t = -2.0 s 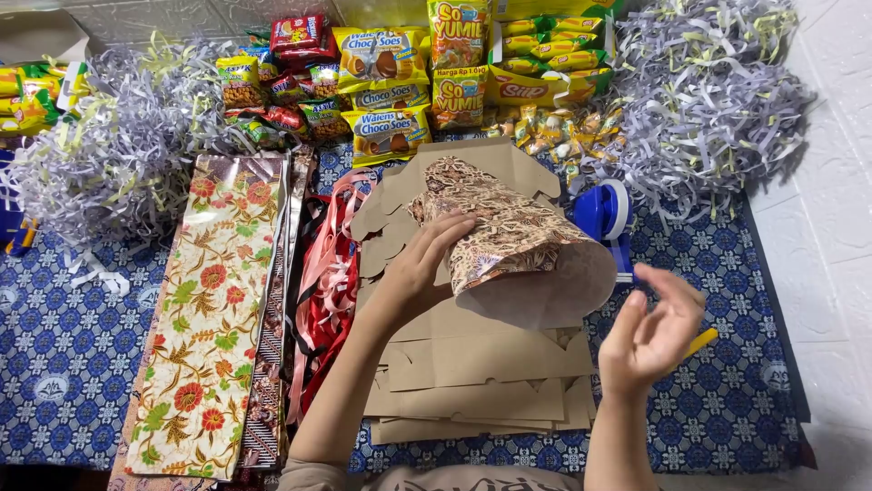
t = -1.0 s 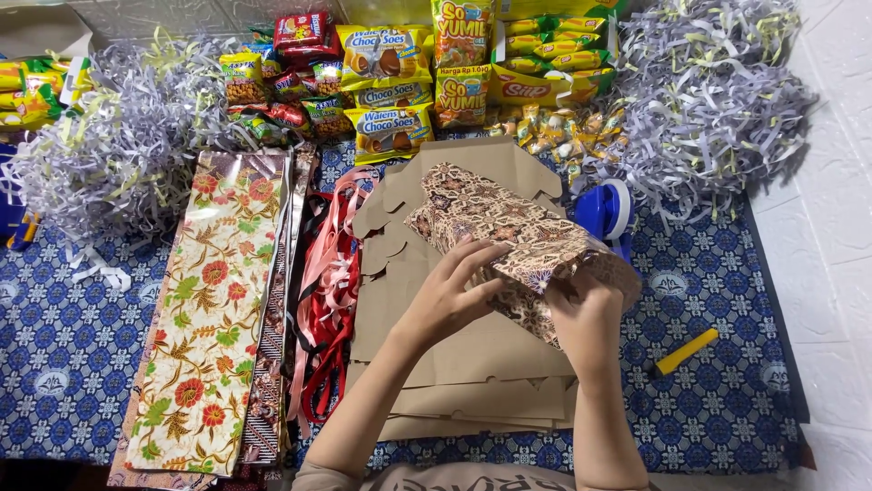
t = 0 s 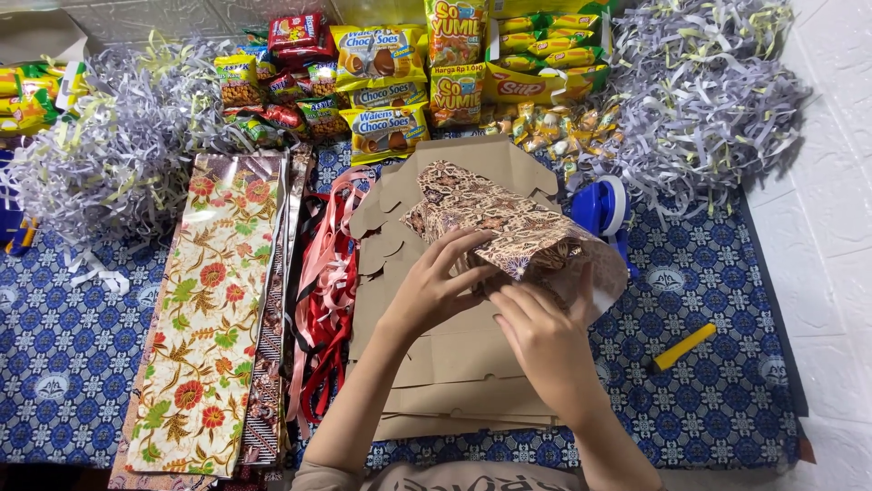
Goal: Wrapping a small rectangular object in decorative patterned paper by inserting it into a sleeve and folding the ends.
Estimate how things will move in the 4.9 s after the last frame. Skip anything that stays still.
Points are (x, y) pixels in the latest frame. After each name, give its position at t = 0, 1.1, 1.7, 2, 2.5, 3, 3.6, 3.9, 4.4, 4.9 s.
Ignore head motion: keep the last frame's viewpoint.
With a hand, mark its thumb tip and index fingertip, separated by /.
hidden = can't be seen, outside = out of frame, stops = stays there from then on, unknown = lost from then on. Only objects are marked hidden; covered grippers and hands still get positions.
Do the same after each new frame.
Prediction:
box wrapped in brown batik-patterned paper: (507, 237) (500, 232) (490, 234) (483, 227) (485, 228) (483, 228) (486, 228) (487, 227) (480, 205) (490, 211)
left hand: (494, 283)/(493, 266) (479, 290)/(485, 270) (477, 295)/(483, 273) (477, 293)/(479, 273) (479, 290)/(485, 269) (474, 295)/(481, 262) (459, 274)/(470, 237) (449, 269)/(455, 237) (442, 261)/(469, 259) (455, 271)/(473, 268)
right hand: (499, 319)/(492, 298) (514, 309)/(509, 307) (533, 270)/(535, 253) (482, 264)/(485, 254) (510, 248)/(490, 238) (499, 283)/(504, 252) (538, 278)/(546, 244) (523, 287)/(545, 250) (530, 278)/(510, 270) (513, 272)/(502, 265)

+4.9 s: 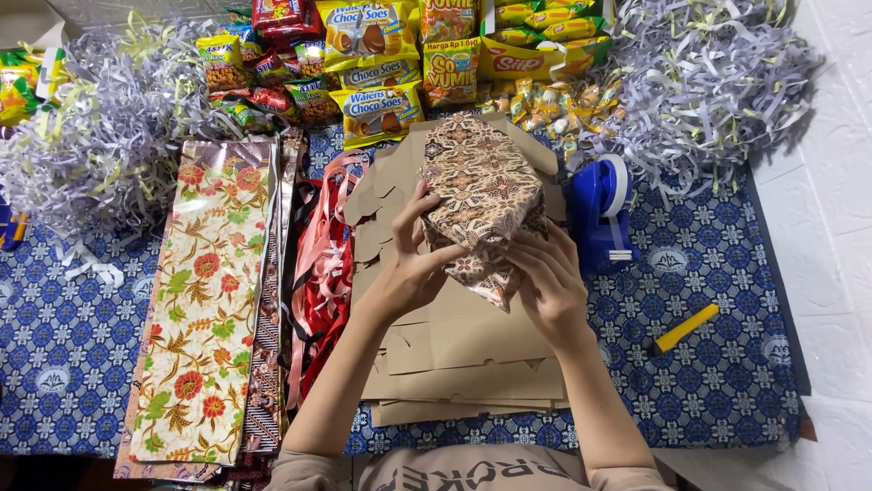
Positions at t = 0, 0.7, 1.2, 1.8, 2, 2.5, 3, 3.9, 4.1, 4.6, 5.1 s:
box wrapped in brown batik-patterned paper: (484, 195) (481, 197) (482, 198) (481, 196) (482, 195) (484, 198) (485, 200) (483, 200) (484, 200) (481, 215) (483, 218)
left hand: (449, 258)/(467, 254) (481, 270)/(483, 262) (478, 272)/(479, 265) (475, 269)/(472, 264) (479, 269)/(472, 264) (482, 270)/(470, 262) (481, 268)/(472, 260) (478, 266)/(472, 256) (482, 268)/(473, 260) (502, 318)/(478, 295) (498, 318)/(481, 320)
right hand: (508, 258)/(496, 251) (519, 257)/(511, 254) (509, 268)/(509, 266) (499, 275)/(501, 267) (483, 284)/(498, 264) (486, 285)/(492, 275) (496, 297)/(514, 275) (507, 287)/(520, 272) (508, 277)/(519, 274) (496, 294)/(503, 299) (497, 294)/(504, 305)

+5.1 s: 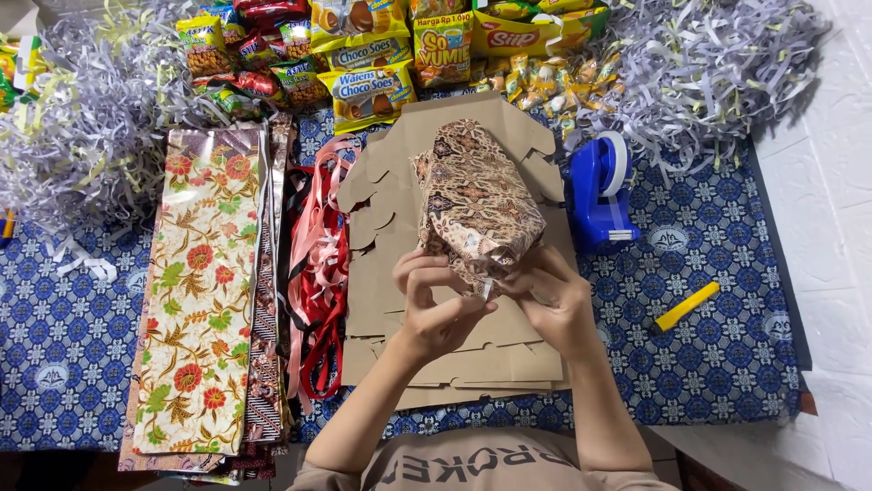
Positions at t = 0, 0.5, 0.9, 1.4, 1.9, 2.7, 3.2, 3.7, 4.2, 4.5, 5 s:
box wrapped in brown batik-patterned paper: (478, 202) (477, 202) (475, 204) (467, 206) (469, 211) (463, 214) (458, 209) stops
left hand: (496, 304)/(479, 306) (482, 291)/(484, 304) (512, 313)/(495, 302) (492, 288)/(481, 295) (461, 285)/(443, 268) (428, 297)/(427, 303) (424, 301)/(434, 308) (441, 308)/(436, 302) (433, 298)/(435, 293) (449, 303)/(441, 299) (448, 303)/(439, 304)
right hand: (495, 279)/(502, 291) (496, 276)/(496, 280) (504, 275)/(501, 279) (501, 279)/(503, 268) (510, 271)/(511, 270) (504, 299)/(514, 317) (509, 311)/(508, 299) (475, 300)/(485, 280) (475, 302)/(483, 292) (467, 316)/(475, 295) (473, 290)/(473, 285)

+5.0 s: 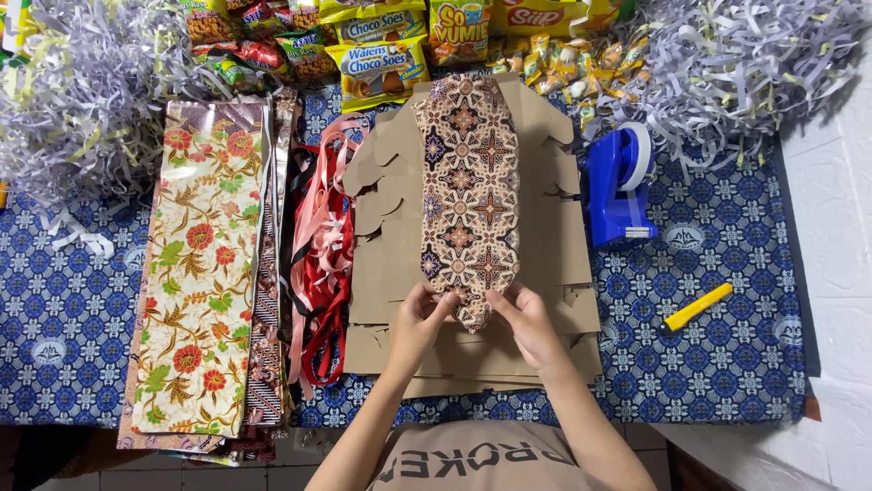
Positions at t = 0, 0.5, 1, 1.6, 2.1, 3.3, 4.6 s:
box wrapped in brown batik-patterned paper: (470, 196) (467, 194) (467, 190) (466, 186) (467, 187) (466, 185) (469, 176)
left hand: (454, 296)/(445, 295) (450, 294)/(434, 299) (447, 294)/(445, 282) (448, 285)/(439, 281) (446, 293)/(437, 267) (459, 301)/(458, 256) (449, 258)/(407, 191)
right hand: (482, 285)/(482, 279) (481, 299)/(482, 291) (465, 309)/(483, 296) (468, 292)/(487, 295) (472, 299)/(494, 301) (463, 285)/(471, 284) (498, 281)/(515, 233)

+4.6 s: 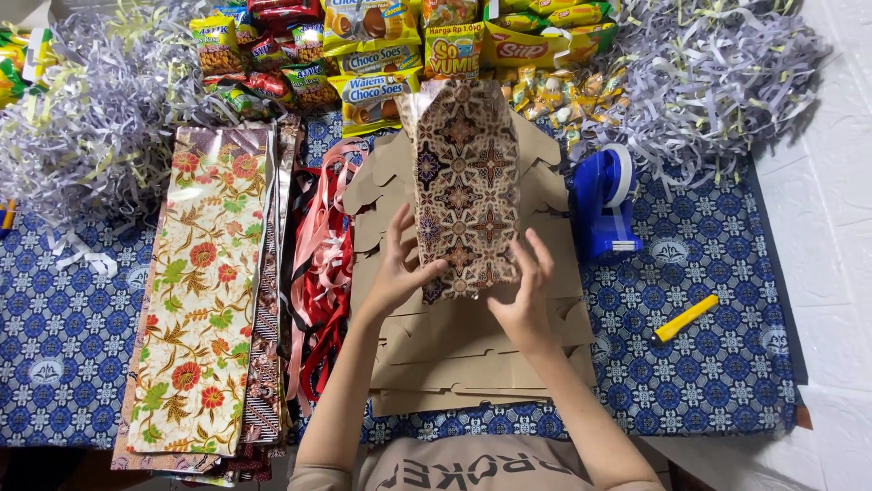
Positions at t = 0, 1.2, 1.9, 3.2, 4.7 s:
box wrapped in brown batik-patterned paper: (465, 191) (466, 249) (478, 280) (458, 254) (467, 269)
left hand: (447, 268)/(406, 205) (454, 286)/(416, 197) (459, 300)/(425, 226) (449, 287)/(409, 214) (455, 294)/(409, 222)
right hand: (494, 291)/(509, 243) (533, 290)/(524, 269) (526, 248)/(513, 249) (443, 261)/(439, 267) (435, 213)/(414, 212)

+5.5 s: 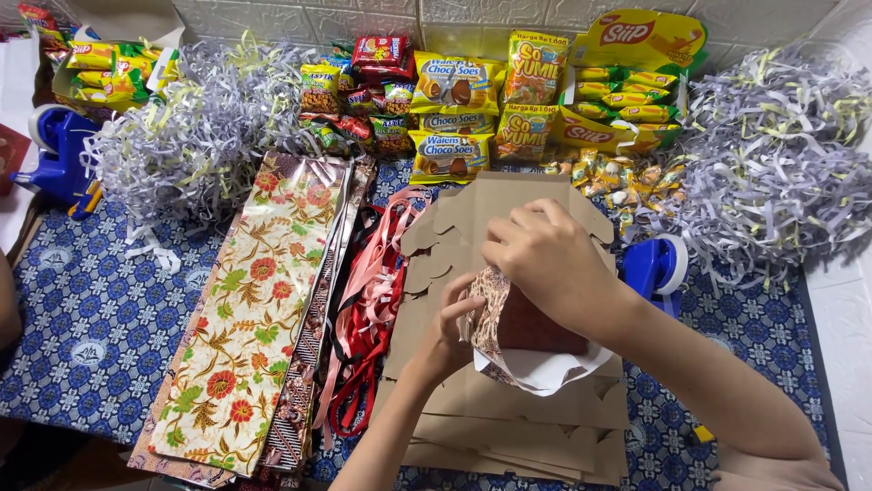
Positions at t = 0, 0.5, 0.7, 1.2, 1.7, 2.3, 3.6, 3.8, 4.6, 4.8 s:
box wrapped in brown batik-patterned paper: (535, 327) (538, 318) (536, 315) (534, 314) (531, 313) (528, 314) (532, 309) (533, 304) stops
left hand: (510, 345)/(479, 303) (502, 336)/(483, 301) (498, 332)/(485, 301) (497, 330)/(486, 301) (498, 331)/(495, 302) (499, 333)/(494, 301) (506, 324)/(502, 296) (511, 320)/(508, 291) (514, 320)/(512, 289) (516, 329)/(510, 289)
right hand: (505, 251)/(498, 257) (556, 255)/(529, 239) (583, 263)/(577, 240) (643, 301)/(632, 290) (600, 336)/(593, 302) (584, 341)/(576, 305) (594, 342)/(584, 307) (594, 342)/(586, 308) (510, 387)/(550, 352) (530, 350)/(548, 358)

